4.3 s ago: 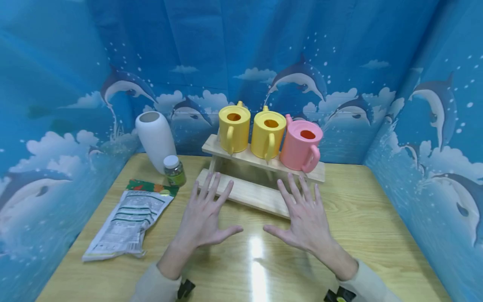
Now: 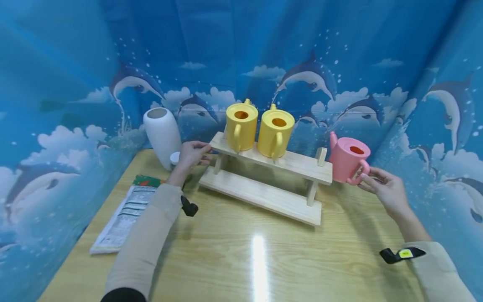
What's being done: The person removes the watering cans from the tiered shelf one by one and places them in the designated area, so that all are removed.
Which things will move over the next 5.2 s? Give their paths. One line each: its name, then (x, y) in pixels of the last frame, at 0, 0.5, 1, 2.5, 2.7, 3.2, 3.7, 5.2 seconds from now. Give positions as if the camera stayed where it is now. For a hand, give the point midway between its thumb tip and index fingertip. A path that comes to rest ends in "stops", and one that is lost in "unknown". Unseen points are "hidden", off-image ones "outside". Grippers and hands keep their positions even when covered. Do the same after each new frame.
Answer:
pink watering can: (349, 160) (337, 170) (337, 172) (342, 173) stops
yellow watering can: (275, 133) (275, 133) (275, 133) (276, 133) (275, 133) (278, 135) (294, 136) (381, 156)
right hand: (361, 171) (346, 182) (344, 185) (276, 144) (274, 144) (286, 144) (309, 144) (395, 165)

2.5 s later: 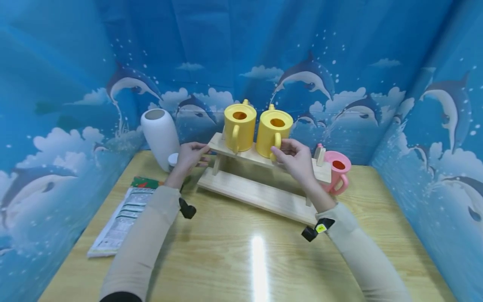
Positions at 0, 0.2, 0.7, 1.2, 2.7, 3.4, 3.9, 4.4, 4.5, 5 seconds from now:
yellow watering can: (274, 133) (274, 133) (276, 135) (292, 137) (380, 156) (368, 171) stops
right hand: (274, 145) (273, 145) (284, 144) (307, 144) (393, 165) (377, 177) (375, 179) (382, 169) (372, 165) (305, 147)

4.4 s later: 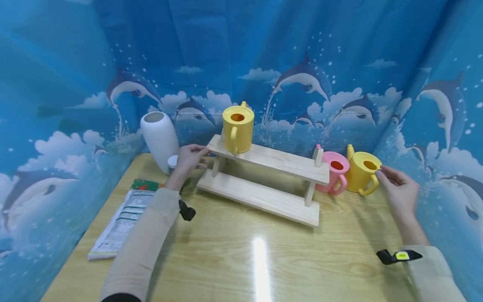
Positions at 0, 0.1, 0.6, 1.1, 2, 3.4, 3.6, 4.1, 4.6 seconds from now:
yellow watering can: (238, 128) (238, 128) (238, 128) (238, 128) (237, 130) (304, 147) (333, 153) (375, 176) (381, 203)
right hand: (379, 168) (369, 165) (303, 148) (247, 143) (234, 143) (323, 160) (353, 168) (397, 192) (398, 217)

